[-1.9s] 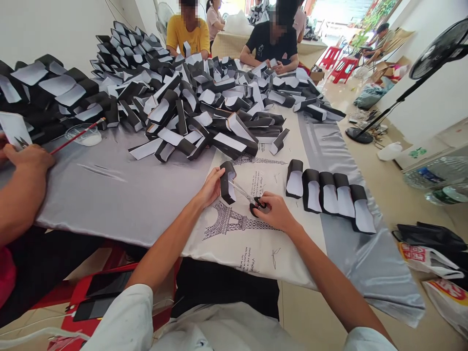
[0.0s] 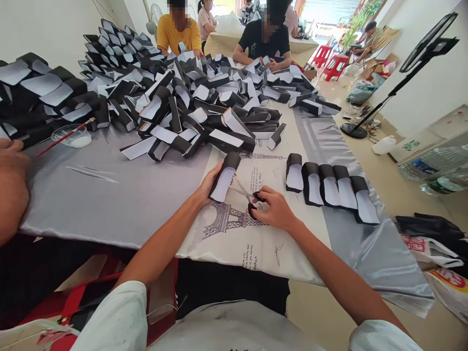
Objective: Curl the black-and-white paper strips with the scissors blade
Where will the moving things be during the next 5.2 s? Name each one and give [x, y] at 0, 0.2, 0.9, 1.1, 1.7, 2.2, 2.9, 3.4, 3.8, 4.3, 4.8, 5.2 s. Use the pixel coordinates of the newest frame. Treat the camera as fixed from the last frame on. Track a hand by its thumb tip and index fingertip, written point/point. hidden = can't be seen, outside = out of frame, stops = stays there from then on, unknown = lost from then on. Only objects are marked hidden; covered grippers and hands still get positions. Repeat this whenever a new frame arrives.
black-handled scissors: [248, 196] [248, 195] [250, 195] [250, 195] [252, 194] [258, 192] [254, 196] [254, 195] stops
right hand: [251, 208]/[258, 207] [254, 205]/[261, 207] [252, 206]/[262, 206] [254, 204]/[263, 205] [256, 200]/[256, 197] [255, 199]/[264, 199] [257, 203]/[261, 201] [257, 206]/[263, 199] [260, 201]/[263, 199] stops

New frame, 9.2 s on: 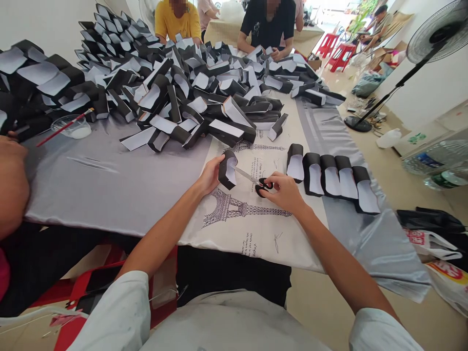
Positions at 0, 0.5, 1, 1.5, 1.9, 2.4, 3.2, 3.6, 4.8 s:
black-and-white paper slipper: [227, 170] [228, 170] [227, 171] [220, 173] [221, 175] [221, 174] [222, 178] [228, 175] [227, 178]
black-handled scissors: [254, 181] [255, 180] [263, 170] [257, 173] [255, 175] [251, 182] [260, 172] [261, 171] [253, 185]
left hand: [225, 155]/[229, 161] [227, 155]/[227, 160] [226, 155]/[226, 148] [227, 160]/[234, 150] [229, 161]/[236, 150] [228, 160]/[235, 149] [225, 167]/[227, 166] [223, 185]/[226, 183] [274, 344]/[287, 277]
right hand: [259, 190]/[264, 187] [261, 189]/[265, 186] [266, 179]/[272, 183] [263, 182]/[267, 185] [262, 184]/[264, 185] [258, 191]/[262, 192] [265, 181]/[270, 185] [267, 181]/[271, 184] [259, 193]/[267, 196]

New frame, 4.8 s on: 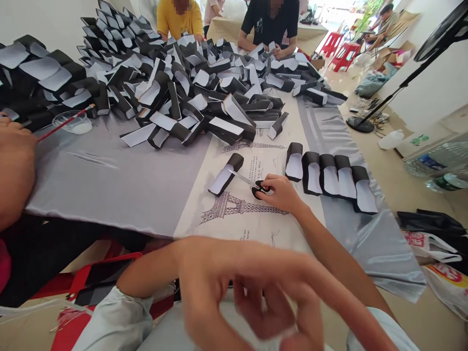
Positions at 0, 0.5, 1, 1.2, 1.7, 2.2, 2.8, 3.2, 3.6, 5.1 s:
black-and-white paper slipper: [225, 175] [225, 175] [225, 175] [225, 175] [226, 176] [230, 170] [229, 163] [230, 155] [232, 156] [233, 158]
black-handled scissors: [252, 183] [249, 190] [255, 191] [250, 188] [248, 191] [266, 165] [266, 164] [256, 172] [254, 175] [253, 176]
left hand: [263, 335]/[279, 271] outside/[260, 331] [238, 197]/[237, 181] [219, 154]/[220, 148] [235, 162]/[239, 149] [218, 149]/[215, 145] [224, 170]/[221, 156] [225, 166]/[221, 154] [227, 166]/[224, 157] [227, 168]/[225, 161]
right hand: [257, 191]/[265, 195] [256, 198]/[266, 199] [256, 196]/[262, 193] [256, 196]/[263, 196] [257, 200]/[261, 197] [264, 176]/[267, 179] [263, 176]/[268, 180] [260, 182]/[264, 183] [257, 186]/[263, 183] [257, 185]/[261, 184]

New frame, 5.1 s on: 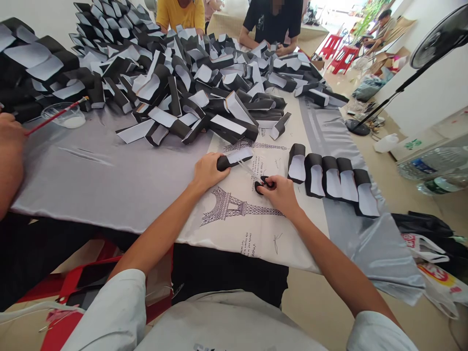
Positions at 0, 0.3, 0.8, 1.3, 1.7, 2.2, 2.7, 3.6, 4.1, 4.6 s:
black-and-white paper slipper: [235, 158] [235, 158] [235, 159] [236, 159] [235, 159] [235, 159] [234, 160] [223, 163] [217, 162] [217, 162]
black-handled scissors: [255, 176] [253, 176] [254, 174] [257, 173] [255, 174] [260, 173] [261, 174] [266, 173] [261, 177] [259, 180]
left hand: [229, 168]/[227, 161] [229, 168]/[227, 161] [230, 169]/[227, 162] [230, 168]/[227, 161] [230, 169]/[227, 161] [229, 169]/[227, 161] [228, 169]/[226, 162] [216, 170]/[215, 152] [213, 167]/[212, 148] [213, 167]/[211, 147]
right hand: [259, 186]/[264, 185] [257, 188]/[262, 183] [257, 186]/[262, 184] [259, 185]/[264, 186] [256, 187]/[264, 185] [260, 185]/[268, 185] [263, 184]/[269, 188] [272, 182]/[274, 178] [266, 188]/[271, 183] [263, 188]/[269, 188]

